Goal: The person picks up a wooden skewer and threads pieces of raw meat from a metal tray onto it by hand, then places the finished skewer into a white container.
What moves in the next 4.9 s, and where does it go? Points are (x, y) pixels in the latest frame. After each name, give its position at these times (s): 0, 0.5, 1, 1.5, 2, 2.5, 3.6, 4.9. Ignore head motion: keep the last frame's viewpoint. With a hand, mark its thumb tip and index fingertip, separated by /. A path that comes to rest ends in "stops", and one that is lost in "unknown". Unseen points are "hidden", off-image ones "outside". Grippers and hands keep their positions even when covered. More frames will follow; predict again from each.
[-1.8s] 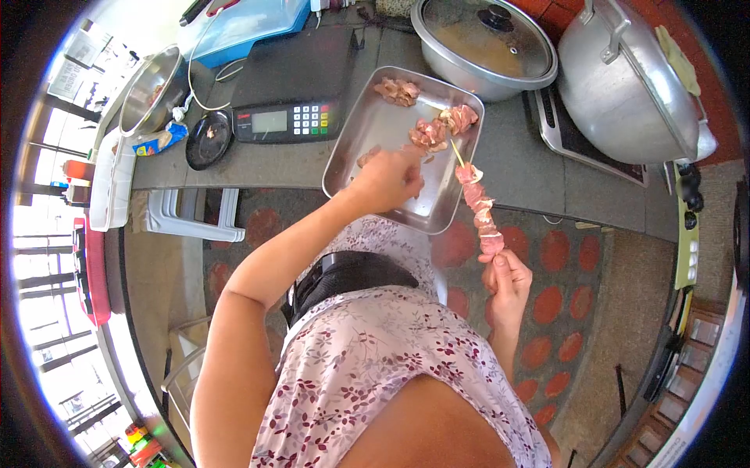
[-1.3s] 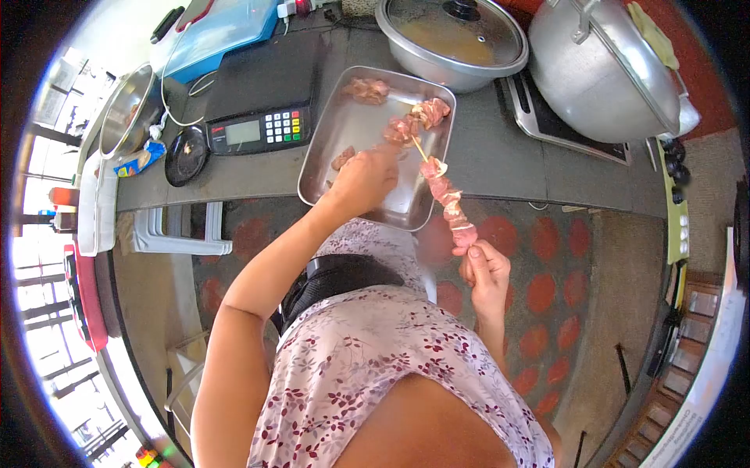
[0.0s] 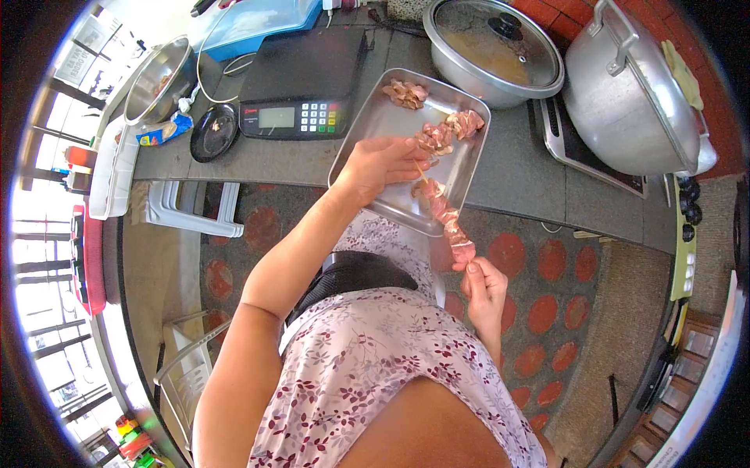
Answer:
pink raw meat chunk: (418, 157) (420, 157) (421, 158) (425, 157) (417, 148) (420, 149) (424, 142) (437, 166)
left hand: (408, 136)/(417, 143) (414, 138)/(420, 146) (421, 145)/(424, 151) (405, 128)/(441, 145) (409, 129)/(433, 141) (418, 134)/(436, 143) (416, 115)/(450, 135) (437, 140)/(460, 154)
right hand: (471, 260)/(457, 267) (471, 259)/(455, 266) (469, 256)/(452, 265) (468, 255)/(451, 263) (464, 254)/(449, 264) (463, 256)/(446, 261) stops

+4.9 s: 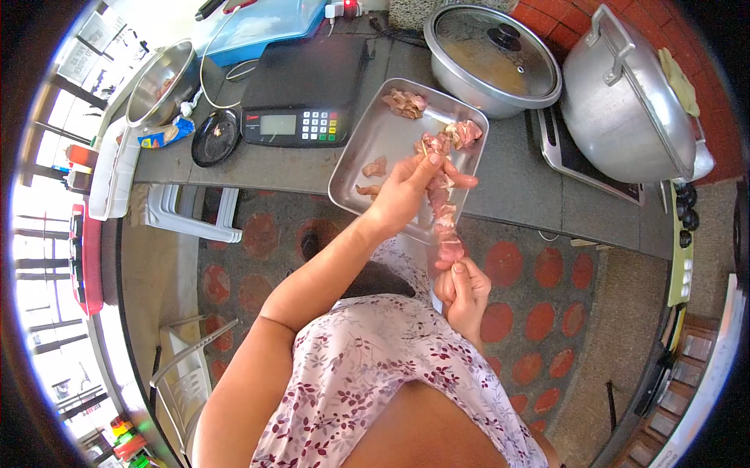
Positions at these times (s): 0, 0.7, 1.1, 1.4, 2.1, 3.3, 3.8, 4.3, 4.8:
wooden skewer with raw meat: (444, 215) (469, 213) (466, 214) (466, 214) (462, 215) (432, 220) stops
pink raw meat chunk: (435, 175) (459, 170) (453, 172) (455, 172) (448, 174) (411, 187) stops
small raw meat piece: (375, 167) (375, 167) (375, 167) (375, 167) hidden (378, 165) (389, 168) (391, 166) (396, 165)
left hand: (436, 150)/(458, 163) (384, 160)/(385, 156) (378, 178)/(376, 169) (370, 149)/(366, 146) (387, 137)/(389, 127) (388, 151)/(387, 157) (389, 146)/(390, 151) (393, 155)/(396, 152) (396, 164)/(397, 159)
right hand: (458, 261)/(439, 264) (482, 258)/(465, 262) (482, 258)/(463, 262) (484, 258)/(464, 265) (480, 260)/(462, 265) (460, 266)/(445, 276) stops

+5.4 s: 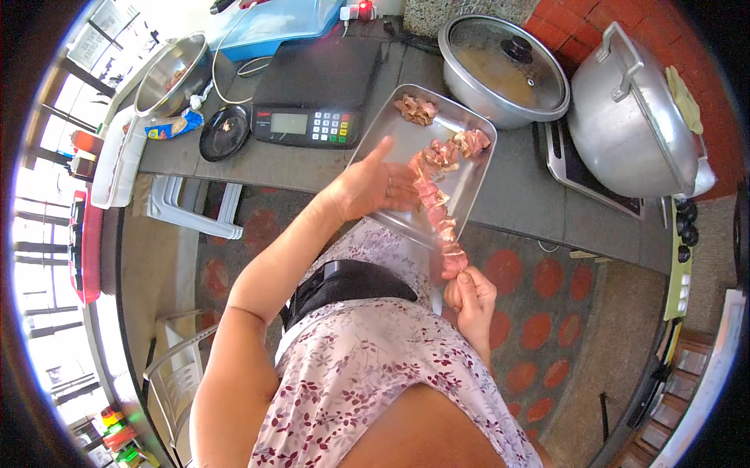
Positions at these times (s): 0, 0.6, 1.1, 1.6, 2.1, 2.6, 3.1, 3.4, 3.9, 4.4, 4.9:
small raw meat piece: (417, 164) (418, 163) (417, 169) (417, 168) (421, 177) (413, 180) (416, 181) (415, 182) (415, 178) (418, 182) (421, 189)
left hand: (391, 138)/(422, 172) (418, 139)/(436, 147) (410, 139)/(430, 145) (416, 140)/(432, 148) (418, 148)/(438, 157) (406, 140)/(430, 152) (413, 145)/(429, 162) (412, 146)/(428, 162) (407, 137)/(427, 145) (412, 145)/(430, 160) (420, 156)/(435, 173)
right hand: (464, 269)/(445, 277) (464, 270)/(445, 278) (464, 270)/(445, 280) (464, 269)/(446, 279) (461, 269)/(442, 276) (458, 268)/(439, 275) (456, 269)/(436, 275) (453, 271)/(433, 275) (456, 268)/(435, 275) (453, 270)/(432, 274) (452, 266)/(430, 271)

